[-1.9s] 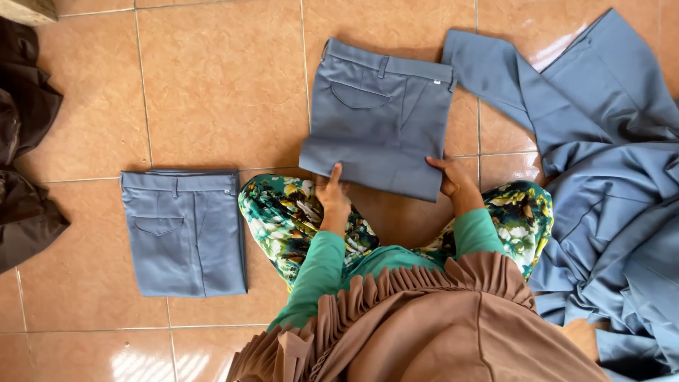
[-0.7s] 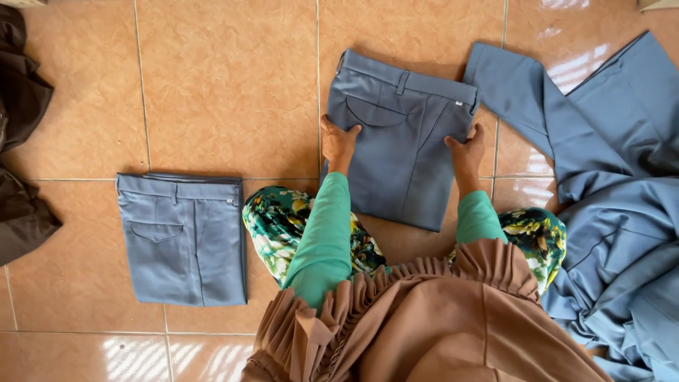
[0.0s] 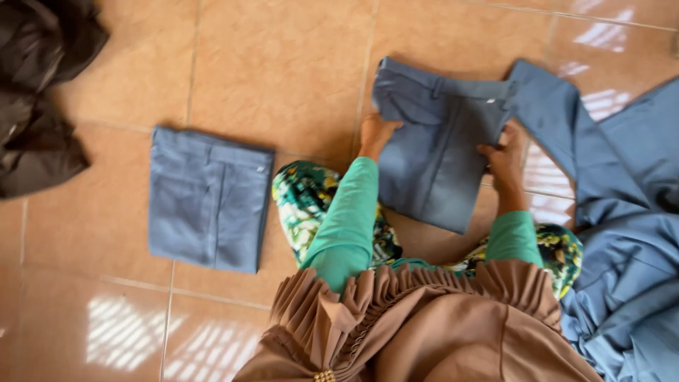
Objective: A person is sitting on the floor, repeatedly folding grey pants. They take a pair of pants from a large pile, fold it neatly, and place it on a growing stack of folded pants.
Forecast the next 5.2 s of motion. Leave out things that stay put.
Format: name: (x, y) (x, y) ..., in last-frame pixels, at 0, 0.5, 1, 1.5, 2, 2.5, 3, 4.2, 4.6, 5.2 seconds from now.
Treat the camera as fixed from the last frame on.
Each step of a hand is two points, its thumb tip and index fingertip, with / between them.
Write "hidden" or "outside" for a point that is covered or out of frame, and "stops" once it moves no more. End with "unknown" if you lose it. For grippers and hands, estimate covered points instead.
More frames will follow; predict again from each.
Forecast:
grey-blue pants: (438, 143) (275, 122) (177, 204) (183, 196) (305, 166) stops
left hand: (403, 121)/(384, 119) (221, 88)/(186, 67) (164, 189)/(147, 188) (170, 179)/(146, 177) (199, 173)/(163, 162) (233, 173)/(209, 167) (307, 127)/(286, 110) (598, 244)/(612, 222) (620, 327)/(642, 315) outside
right hand: (481, 143)/(502, 124) (332, 115)/(348, 87) (246, 196)/(259, 171) (254, 193)/(270, 168) (225, 168)/(218, 137) (233, 172)/(232, 145) (316, 133)/(330, 106) (617, 263)/(642, 268) outside outside

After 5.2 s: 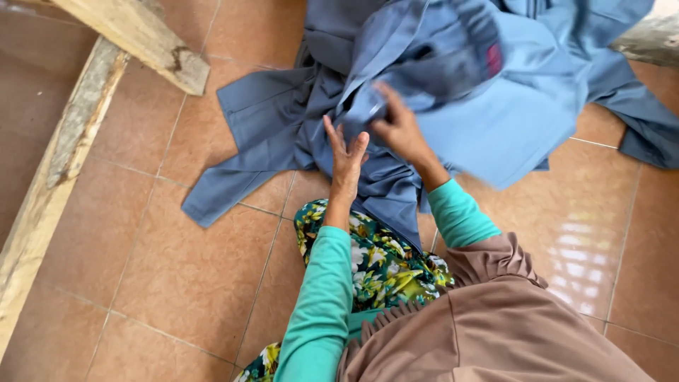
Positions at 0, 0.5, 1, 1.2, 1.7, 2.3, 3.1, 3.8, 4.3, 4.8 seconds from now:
grey-blue pants: (467, 85) (410, 121) (396, 118) (396, 116) (354, 138) (349, 157) (330, 165) (248, 250) (229, 271) (227, 282)
left hand: (364, 134)/(332, 117) (270, 156)/(269, 166) (279, 174)/(270, 182) (279, 171)/(284, 182) (208, 187)/(201, 182) (221, 193)/(233, 198) (196, 243)/(200, 251) outside (198, 339)/(232, 329) (202, 375)/(227, 368)
right hand: (377, 119)/(385, 79) (372, 145)/(384, 150) (317, 115)/(316, 101) (304, 119)/(286, 87) (252, 146)/(214, 118) (277, 224)/(252, 193) (280, 228)/(247, 212) (257, 312)/(228, 323) (244, 315)/(231, 316) (268, 282)/(260, 283)

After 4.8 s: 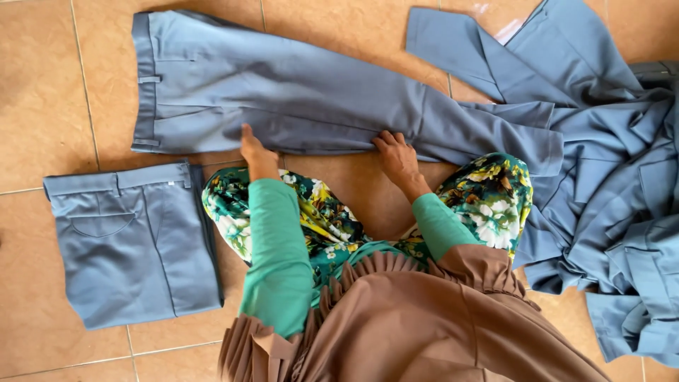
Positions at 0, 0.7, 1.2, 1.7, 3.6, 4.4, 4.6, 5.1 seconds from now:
grey-blue pants: (345, 101) (313, 103) (303, 103) (302, 108) (322, 104) (301, 108) (303, 107) (307, 108)
left hand: (241, 124)/(248, 144) (223, 114)/(240, 120) (291, 122)/(288, 142) (302, 129)/(299, 145) (214, 109)/(225, 122) (337, 161)/(338, 148) (327, 164)/(334, 153) (323, 163)/(322, 154)
right hand: (381, 150)/(376, 141) (403, 149)/(402, 145) (454, 145)/(457, 125) (463, 115)/(472, 110) (514, 97)/(515, 88) (455, 136)/(465, 118) (455, 134)/(464, 113) (456, 129)/(471, 107)

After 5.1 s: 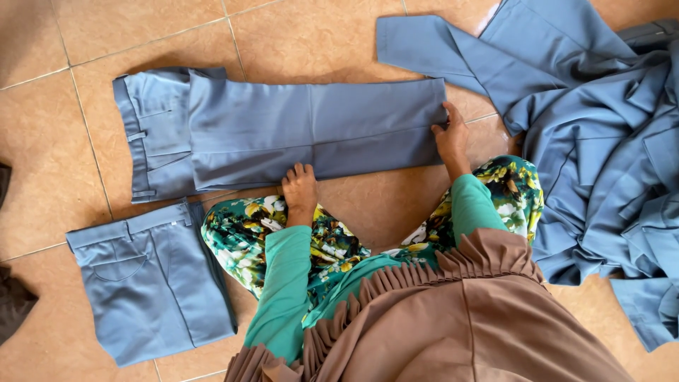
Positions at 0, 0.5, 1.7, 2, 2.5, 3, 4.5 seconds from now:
grey-blue pants: (284, 129) (283, 131) (297, 132) (294, 132) (294, 133) (300, 132) (338, 132)
left hand: (310, 179)/(306, 171) (310, 177)/(306, 157) (300, 133)/(314, 140) (315, 146)/(298, 145) (318, 160)/(295, 147) (324, 179)/(311, 153) (375, 188)/(381, 189)
right hand: (435, 126)/(446, 102) (415, 129)/(434, 123) (335, 137)/(341, 105) (403, 133)/(402, 123) (384, 142)/(389, 121) (419, 145)/(439, 121) (363, 157)/(367, 132)

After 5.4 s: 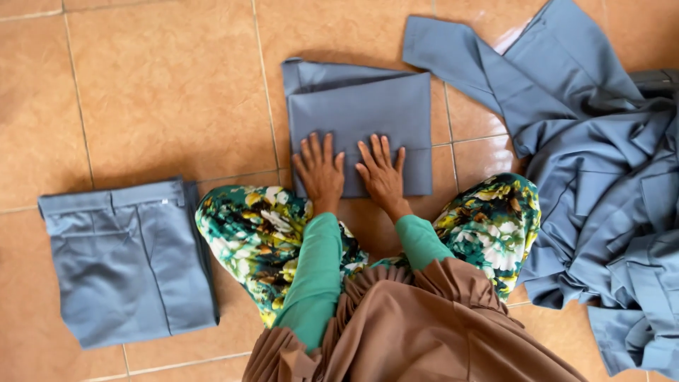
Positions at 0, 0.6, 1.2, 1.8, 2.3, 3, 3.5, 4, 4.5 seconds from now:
grey-blue pants: (361, 129) (361, 129) (353, 124) (356, 127) (355, 126) (355, 126) (361, 129) (304, 148) (339, 132)
left hand: (346, 154)/(334, 135) (324, 152)/(310, 135) (322, 150)/(309, 132) (321, 148)/(309, 130) (321, 149)/(309, 131) (321, 147)/(308, 131) (332, 157)/(302, 156) (305, 125)/(268, 123) (375, 184)/(364, 164)
right hand: (358, 166)/(361, 142) (330, 149)/(332, 125) (355, 90)/(360, 83) (396, 64)/(418, 85) (350, 125)/(350, 105) (372, 183)/(381, 153) (378, 199)/(391, 156) (362, 192)/(363, 198) (382, 172)/(392, 159)

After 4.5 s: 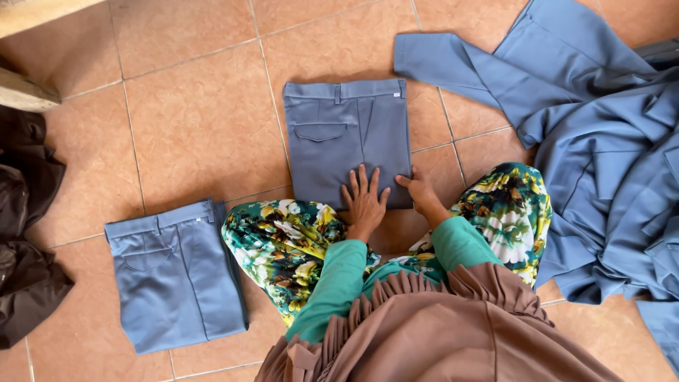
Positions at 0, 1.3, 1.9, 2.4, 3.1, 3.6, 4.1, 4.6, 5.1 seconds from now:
grey-blue pants: (348, 143) (368, 142) (374, 137) (282, 142) (191, 272) (176, 284) stops
left hand: (385, 186)/(373, 169) (317, 157)/(299, 144) (329, 148)/(318, 155) (228, 144)/(213, 143) (161, 294)/(150, 303) (174, 263)/(139, 268) (211, 247)/(188, 246) (235, 192)/(211, 186) (321, 154)/(303, 139)
right hand: (391, 175)/(401, 163) (408, 140)/(405, 129) (404, 135)/(416, 128) (308, 123)/(312, 110) (228, 270)/(241, 247) (198, 234)/(186, 210) (199, 247)/(190, 225) (245, 185)/(242, 160) (332, 148)/(341, 124)

